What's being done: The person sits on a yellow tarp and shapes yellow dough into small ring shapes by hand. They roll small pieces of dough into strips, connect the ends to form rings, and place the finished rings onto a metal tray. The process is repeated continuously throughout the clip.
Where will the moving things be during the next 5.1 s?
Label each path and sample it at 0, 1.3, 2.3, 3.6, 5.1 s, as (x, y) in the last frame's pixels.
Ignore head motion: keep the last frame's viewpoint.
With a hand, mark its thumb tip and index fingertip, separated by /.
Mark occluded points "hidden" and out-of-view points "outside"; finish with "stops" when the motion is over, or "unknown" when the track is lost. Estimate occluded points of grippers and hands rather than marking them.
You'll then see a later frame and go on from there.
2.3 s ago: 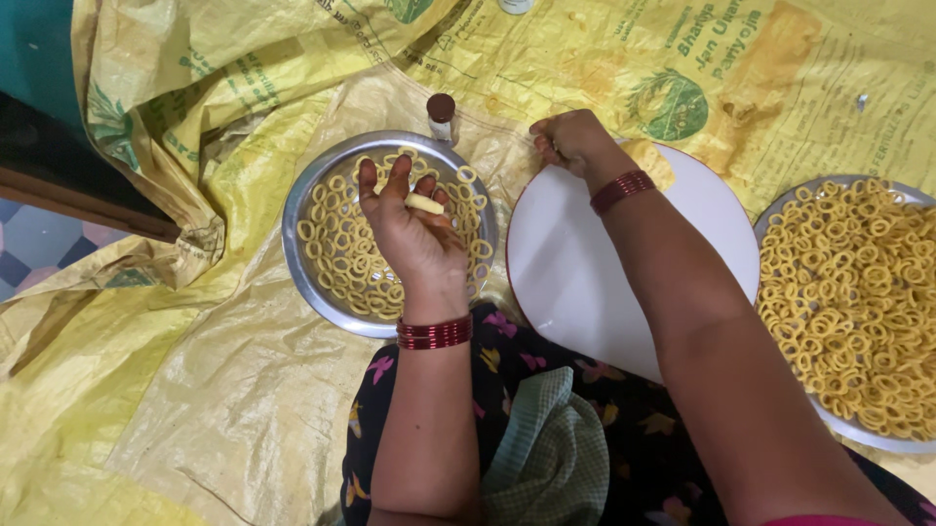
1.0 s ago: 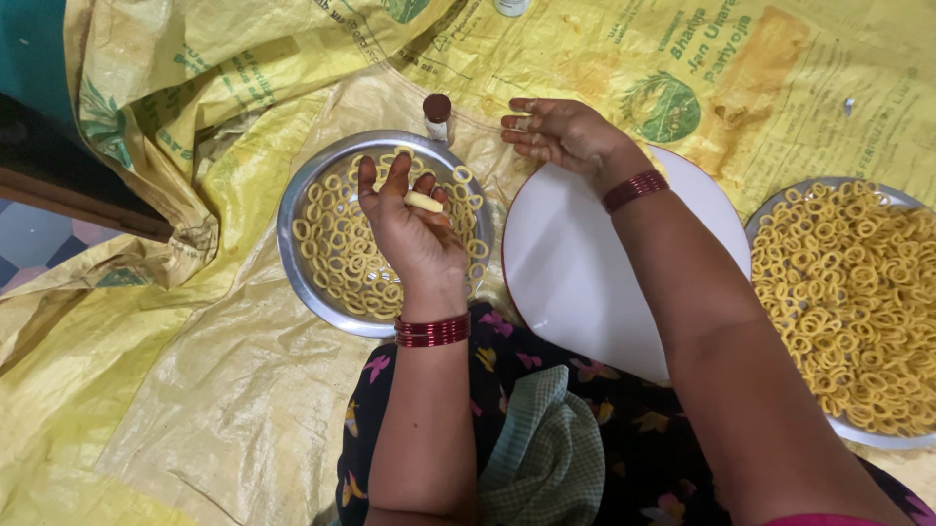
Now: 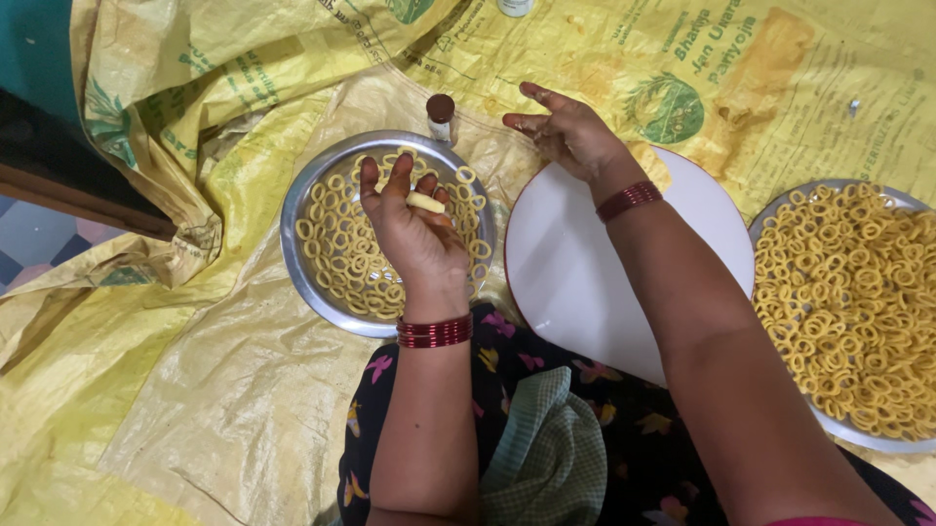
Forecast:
right hand: (535, 128)/(523, 88) (510, 152)/(501, 163) (528, 127)/(521, 124) (593, 232)/(644, 210) (526, 156)/(559, 130)

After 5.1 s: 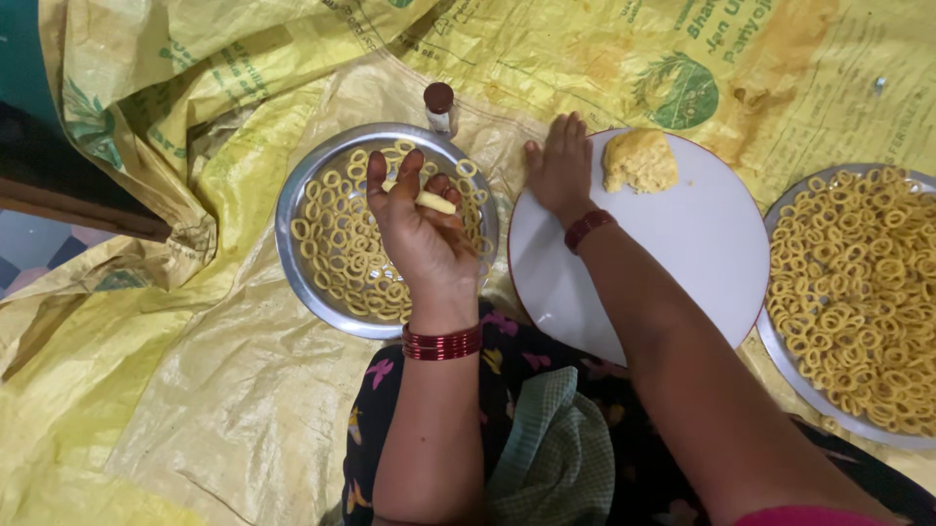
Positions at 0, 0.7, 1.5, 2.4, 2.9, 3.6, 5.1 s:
small yellow dough strip: (429, 200) (428, 207) (431, 198) (442, 210) (438, 212) (440, 214) (447, 211)
left hand: (408, 173)/(379, 154) (407, 174)/(377, 159) (413, 167)/(380, 152) (428, 182)/(395, 162) (421, 187)/(393, 160) (428, 186)/(398, 160) (438, 180)/(404, 157)
right hand: (530, 143)/(564, 115) (503, 236)/(542, 197) (499, 194)/(495, 148) (570, 135)/(588, 140) (663, 203)/(669, 166) (589, 377)/(555, 322) (639, 258)/(690, 227)

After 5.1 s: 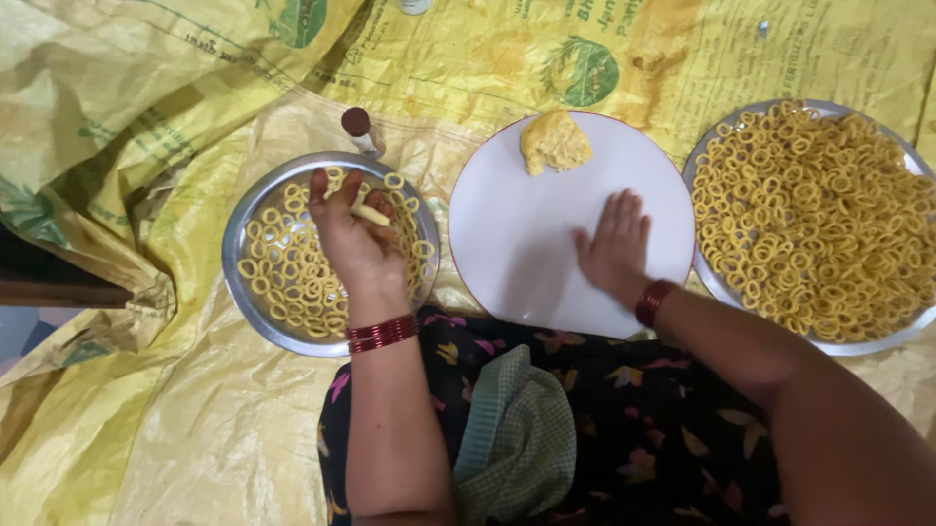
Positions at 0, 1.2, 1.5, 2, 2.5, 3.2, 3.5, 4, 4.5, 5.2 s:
right hand: (574, 231)/(615, 193) (464, 224)/(447, 186) (496, 216)/(488, 203) (449, 112)/(465, 131) (462, 77)/(474, 109) (481, 87)/(433, 84) (458, 105)/(448, 97) (436, 89)/(459, 110) (454, 119)/(459, 119) (501, 229)/(551, 205)

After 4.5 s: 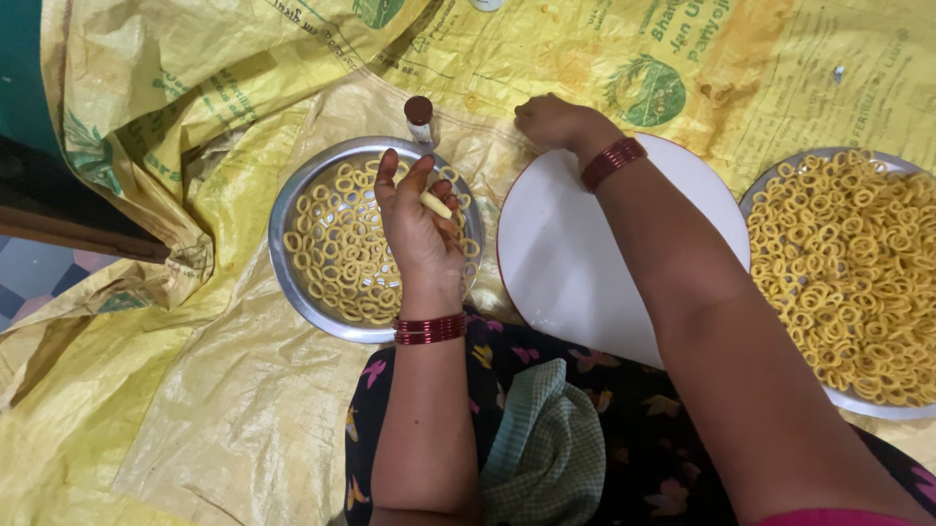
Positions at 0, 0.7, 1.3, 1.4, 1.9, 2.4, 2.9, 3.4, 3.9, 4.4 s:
small yellow dough strip: (433, 202) (436, 205) (437, 206) (436, 206) (435, 208) (436, 206) (437, 210) (500, 225) (557, 251) (605, 273)
large yellow dough lump: (629, 157) (629, 157) (629, 157) (629, 157) (614, 199) (613, 181) stops
left hand: (417, 170)/(394, 154) (422, 167)/(395, 152) (423, 175)/(396, 156) (424, 176)/(397, 158) (421, 176)/(397, 160) (428, 170)/(399, 156) (429, 170)/(399, 156) (499, 190)/(487, 172) (613, 286)/(634, 254) (590, 224)/(574, 232)
right hand: (512, 117)/(515, 117) (545, 233)/(597, 215) (521, 177)/(519, 168) (544, 167)/(554, 129) (582, 208)/(585, 181) (569, 175)/(582, 171) (548, 194)/(584, 153) (677, 181)/(661, 188) (727, 226)/(709, 233) (625, 287)/(611, 265)

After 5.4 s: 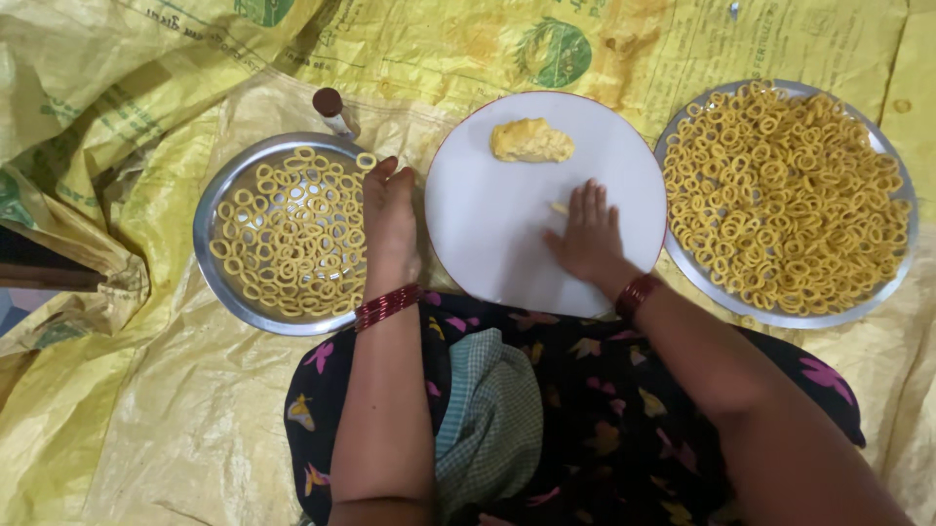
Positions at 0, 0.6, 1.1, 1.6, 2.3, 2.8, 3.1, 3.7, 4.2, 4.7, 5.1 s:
small yellow dough strip: (566, 212) (560, 217) hidden hidden (545, 222) (577, 221) (581, 217) (571, 241) (561, 236) (558, 241) (554, 224)
left hand: (407, 171)/(398, 160) (412, 171)/(397, 157) (413, 173)/(398, 161) (421, 176)/(402, 160) (437, 183)/(418, 170) (507, 186)/(504, 177) (524, 203)/(523, 197) (513, 246)/(494, 235) (490, 248)/(488, 244) (500, 248)/(489, 245) (499, 250)/(487, 247)
right hand: (545, 230)/(581, 188) (539, 232)/(575, 194) (497, 293)/(526, 249) (541, 230)/(574, 185) (559, 244)/(548, 220) (585, 219)/(575, 210) (586, 203)/(571, 211) (627, 173)/(623, 169) (532, 273)/(579, 241) (524, 280)/(573, 248) (532, 260)/(576, 219)

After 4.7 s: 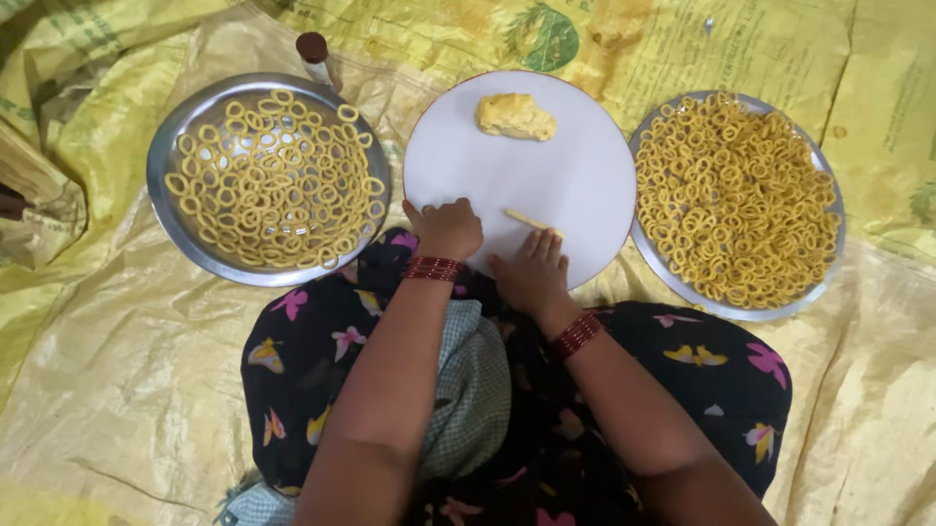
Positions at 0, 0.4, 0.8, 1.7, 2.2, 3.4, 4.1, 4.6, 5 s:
small yellow dough strip: (532, 222) (531, 204) (530, 196) (528, 230) (529, 226) hidden (539, 207) (542, 202) (532, 198)
left hand: (474, 222)/(462, 220) (473, 225)/(460, 221) (473, 225)/(461, 223) (466, 223)/(463, 224) (464, 223)/(463, 225) (468, 222)/(466, 227) (461, 218)/(463, 219) (463, 209)/(465, 210) (451, 205)/(457, 204)
right hand: (493, 259)/(542, 232) (504, 239)/(550, 204) (497, 230)/(541, 198) (485, 273)/(508, 227) (482, 256)/(506, 213) (495, 257)/(493, 214) (523, 225)/(548, 191) (520, 216)/(554, 183) (510, 220)/(543, 188)

